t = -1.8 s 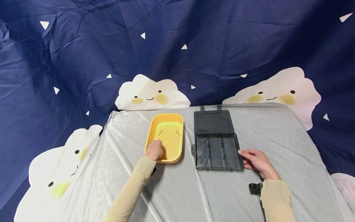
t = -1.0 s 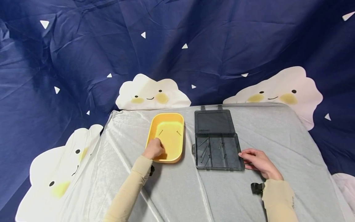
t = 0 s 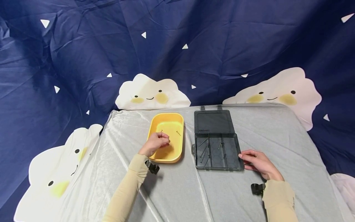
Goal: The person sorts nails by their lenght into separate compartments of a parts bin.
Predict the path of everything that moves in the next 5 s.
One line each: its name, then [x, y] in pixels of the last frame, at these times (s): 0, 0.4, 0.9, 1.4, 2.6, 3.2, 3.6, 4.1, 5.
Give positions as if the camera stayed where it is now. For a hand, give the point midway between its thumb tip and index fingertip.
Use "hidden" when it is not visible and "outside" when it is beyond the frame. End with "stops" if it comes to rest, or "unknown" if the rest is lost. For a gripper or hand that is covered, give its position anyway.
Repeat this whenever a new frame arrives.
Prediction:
short metal nail: [169, 139] [170, 138] [173, 134] [181, 133] [204, 136] [209, 140] [212, 140] [219, 148] [219, 148]
left hand: [173, 140] [175, 137] [178, 133] [185, 132] [209, 137] [214, 142] [215, 141] [213, 140] [190, 135]

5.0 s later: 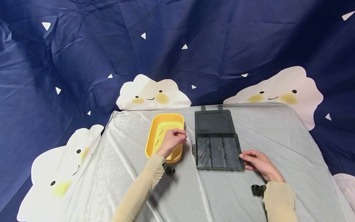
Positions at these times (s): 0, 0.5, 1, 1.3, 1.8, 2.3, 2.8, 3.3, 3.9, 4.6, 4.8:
short metal nail: [157, 142] hidden hidden hidden hidden hidden hidden hidden hidden [173, 142] [174, 141]
left hand: [190, 135] [171, 137] [166, 144] [165, 146] [165, 147] [166, 146] [167, 148] [169, 149] [172, 150] [179, 145] [179, 143]

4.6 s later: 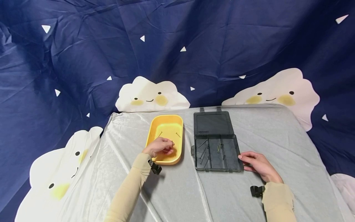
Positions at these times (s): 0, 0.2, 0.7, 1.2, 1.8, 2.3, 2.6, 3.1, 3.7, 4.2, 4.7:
short metal nail: [172, 143] [173, 142] [176, 140] [180, 141] [186, 137] [192, 137] [196, 137] [202, 140] [210, 152] [212, 154] [215, 155]
left hand: [178, 146] [178, 144] [181, 141] [184, 140] [191, 139] [198, 139] [201, 139] [208, 142] [215, 149] [215, 149] [213, 147]

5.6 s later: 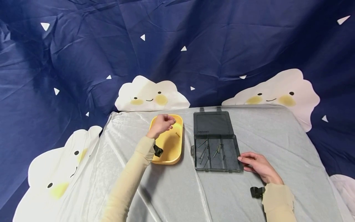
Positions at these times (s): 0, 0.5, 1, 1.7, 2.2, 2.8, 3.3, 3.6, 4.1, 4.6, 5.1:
short metal nail: hidden hidden hidden hidden hidden hidden hidden [170, 131] [173, 125] [180, 123] [186, 125]
left hand: [180, 122] [168, 129] [164, 131] [166, 133] [168, 135] [169, 138] [171, 135] [173, 130] [177, 123] [183, 120] [188, 122]

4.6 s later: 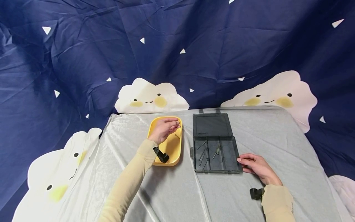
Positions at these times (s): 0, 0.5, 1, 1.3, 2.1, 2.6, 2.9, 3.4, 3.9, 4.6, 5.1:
short metal nail: [179, 124] [185, 126] [191, 131] [195, 135] [207, 153] [211, 159] [212, 161] [213, 162] [218, 163] stops
left hand: [182, 121] [187, 123] [194, 128] [200, 133] [212, 149] [215, 154] [216, 156] [216, 158] [214, 157] [199, 143] [181, 128]

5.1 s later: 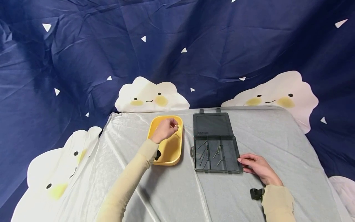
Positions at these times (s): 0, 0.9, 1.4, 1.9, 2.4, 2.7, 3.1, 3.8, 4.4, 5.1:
short metal nail: [177, 136] [177, 136] hidden hidden hidden hidden hidden [178, 132] [184, 129] [194, 131]
left hand: [181, 128] [180, 137] [181, 137] [181, 138] [181, 140] [180, 141] [180, 139] [182, 132] [188, 127] [198, 131]

